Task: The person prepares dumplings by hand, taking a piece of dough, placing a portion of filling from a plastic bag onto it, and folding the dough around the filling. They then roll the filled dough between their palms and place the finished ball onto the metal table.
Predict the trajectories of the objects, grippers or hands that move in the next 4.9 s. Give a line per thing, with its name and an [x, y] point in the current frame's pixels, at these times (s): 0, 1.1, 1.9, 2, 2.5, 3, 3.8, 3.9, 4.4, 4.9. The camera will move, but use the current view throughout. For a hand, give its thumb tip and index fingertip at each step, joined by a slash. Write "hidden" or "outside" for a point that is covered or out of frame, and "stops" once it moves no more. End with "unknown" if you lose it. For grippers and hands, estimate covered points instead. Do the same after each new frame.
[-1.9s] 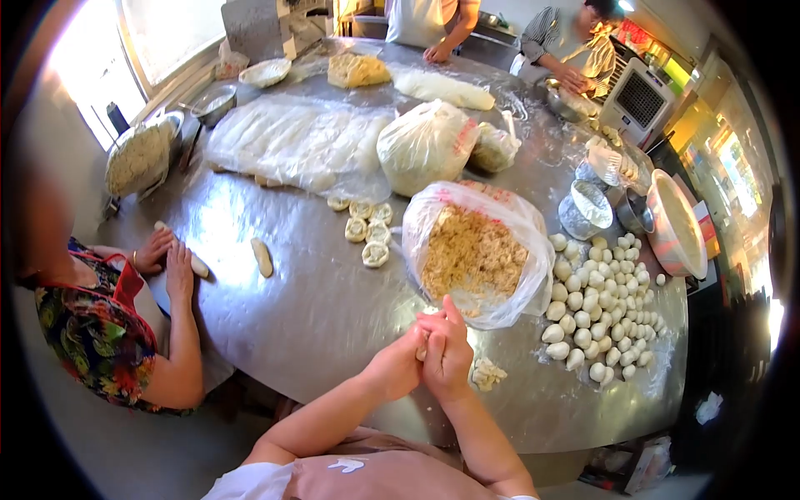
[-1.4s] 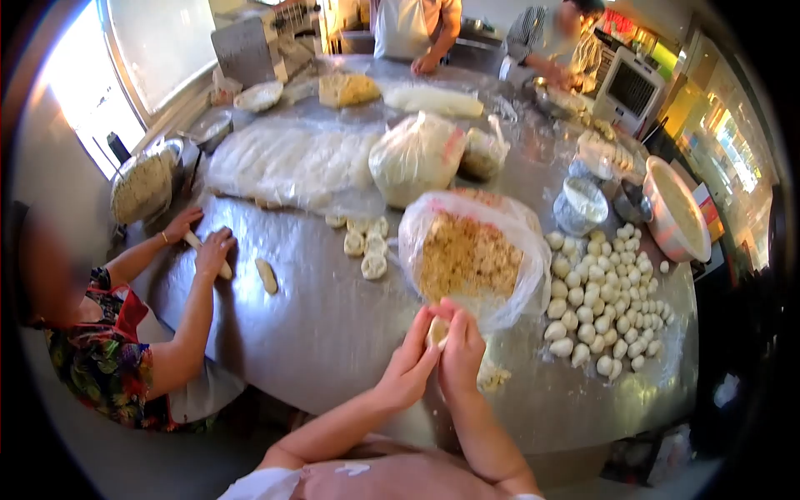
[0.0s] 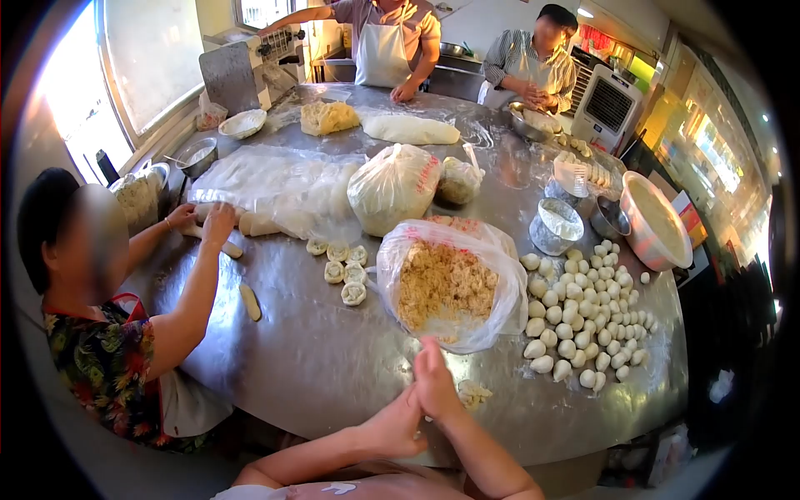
filled dough ball: hidden [403, 423] [389, 373] [398, 374] [399, 388] [514, 338] hidden hidden hidden hidden
round dough piece: [354, 294] [354, 294] [354, 294] [354, 294] [354, 294] [354, 294] [356, 291] [363, 296] [364, 353] [388, 367]
left hand: [433, 436]/[439, 386] [420, 415]/[415, 429] [356, 346]/[396, 355] [359, 343]/[395, 341] [397, 373]/[406, 352] [364, 345]/[360, 329] [355, 294]/[344, 296] [364, 301]/[351, 303] [367, 351]/[373, 342] [395, 364]/[402, 357]
right hand: [421, 354]/[426, 340] [484, 378]/[485, 376] [391, 381]/[398, 366] [405, 377]/[399, 373] [419, 377]/[391, 387] [540, 336]/[507, 338] [446, 377]/[451, 368] [447, 363]/[454, 352] [416, 308]/[421, 297] [466, 308]/[469, 300]

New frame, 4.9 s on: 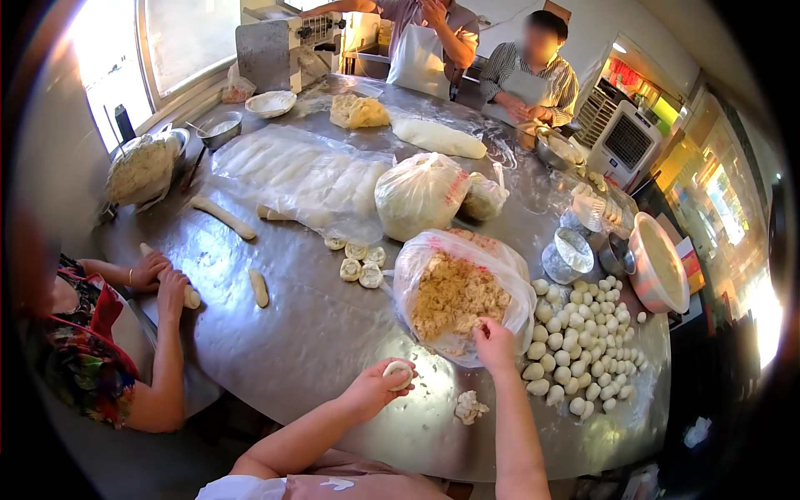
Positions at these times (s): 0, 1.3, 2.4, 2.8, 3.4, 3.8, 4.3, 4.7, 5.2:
round dough piece: [398, 374] [407, 356] [403, 356] [409, 363] [406, 360] [410, 372] [397, 364] [398, 377] hidden
portion of yellow filling: [475, 326] [440, 336] [422, 356] [415, 364] hidden hidden hidden hidden hidden
left hand: [406, 372]/[412, 366] [408, 352]/[417, 343] [410, 354]/[419, 346] [409, 356]/[419, 347] [412, 359]/[420, 347] [421, 376]/[422, 352] [400, 363]/[410, 353] [404, 377]/[416, 364] [411, 380]/[422, 369]
right hand: [478, 325]/[481, 318] [446, 338]/[445, 327] [422, 357]/[420, 352] [415, 376]/[422, 340] [416, 369]/[417, 361] [422, 368]/[424, 359] [432, 364]/[441, 348] [383, 397]/[403, 362] [404, 376]/[404, 365]

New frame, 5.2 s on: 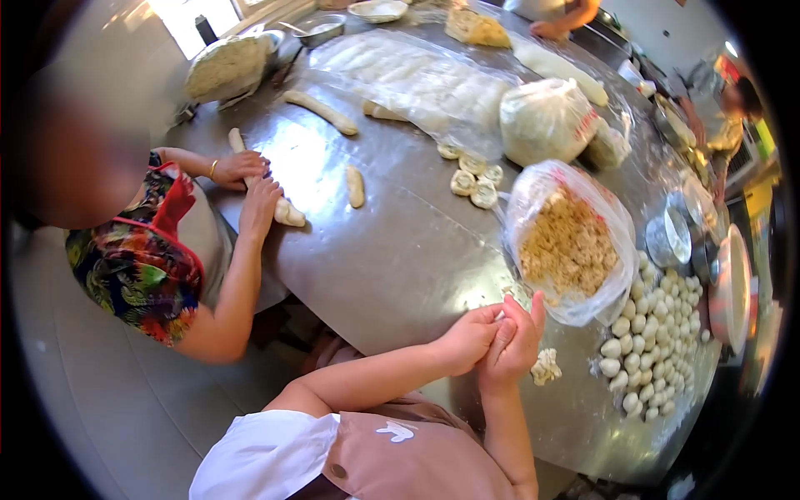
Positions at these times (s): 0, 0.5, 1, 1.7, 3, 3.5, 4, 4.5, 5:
round dough piece: hidden hidden hidden hidden [487, 375] [511, 323] [515, 330] [548, 340] hidden
left hand: [510, 324]/[523, 315] [510, 331]/[526, 315] [514, 370]/[514, 309] [496, 395]/[529, 350] [508, 340]/[490, 369] [480, 281]/[510, 303] [518, 309]/[527, 316] [492, 252]/[488, 238] [455, 157]/[440, 150]
right hand: [513, 321]/[512, 307] [547, 324]/[524, 291] [502, 328]/[529, 304] [540, 309]/[534, 290] [558, 368]/[568, 360] [514, 348]/[535, 323] [530, 336]/[515, 318] [575, 334]/[549, 333] [605, 315]/[619, 300]

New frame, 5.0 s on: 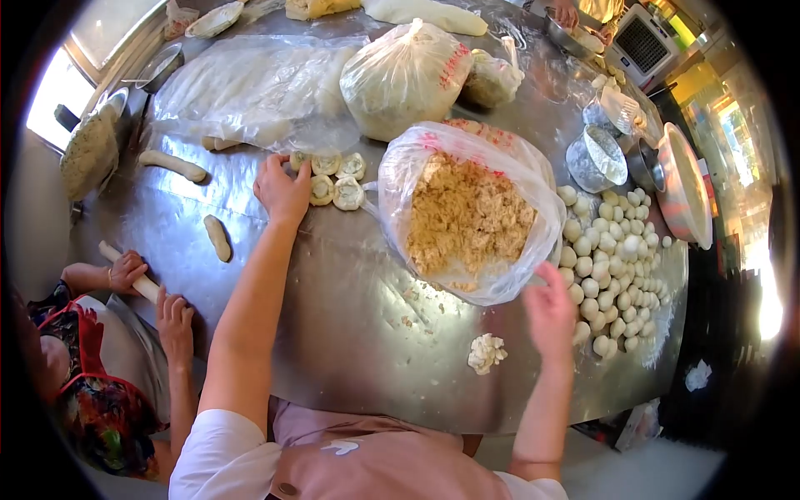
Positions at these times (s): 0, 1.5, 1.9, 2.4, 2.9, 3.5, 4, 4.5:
round dough piece: [299, 161] [391, 326] [383, 335] [387, 360] [398, 357] [407, 364] [415, 369] [413, 384]
left hand: [304, 163]/[287, 161] [401, 323]/[412, 308] [393, 331]/[405, 315] [402, 360]/[413, 339] [412, 355]/[424, 334] [419, 396]/[421, 339] [423, 425]/[418, 332] [428, 417]/[437, 368]
right hand: [534, 290]/[548, 265] [403, 342]/[406, 326] [401, 353]/[411, 327] [373, 399]/[392, 350] [418, 370]/[413, 345] [431, 350]/[400, 327] [396, 360]/[433, 309] [408, 347]/[425, 304]

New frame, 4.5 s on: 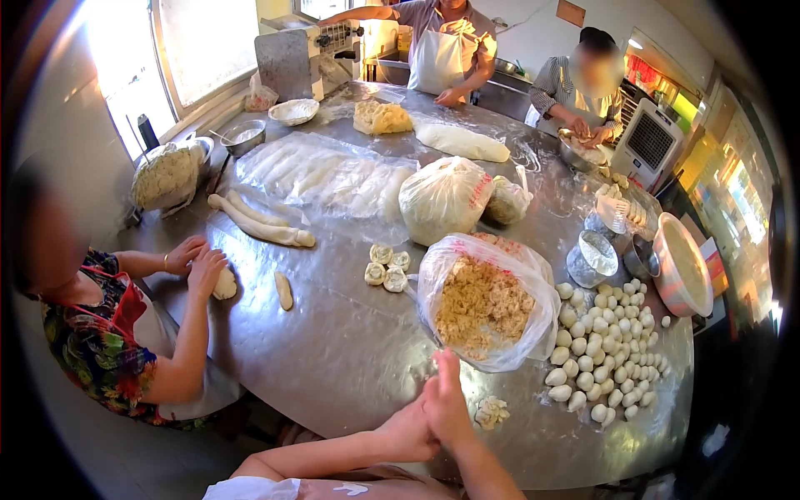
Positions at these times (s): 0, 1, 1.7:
round dough piece: [433, 404] [426, 431] [401, 373]
left hand: [440, 440]/[452, 399] [436, 444]/[420, 442] [369, 336]/[403, 361]
right hand: [432, 377]/[447, 353] [463, 401]/[468, 398] [435, 399]/[453, 371]

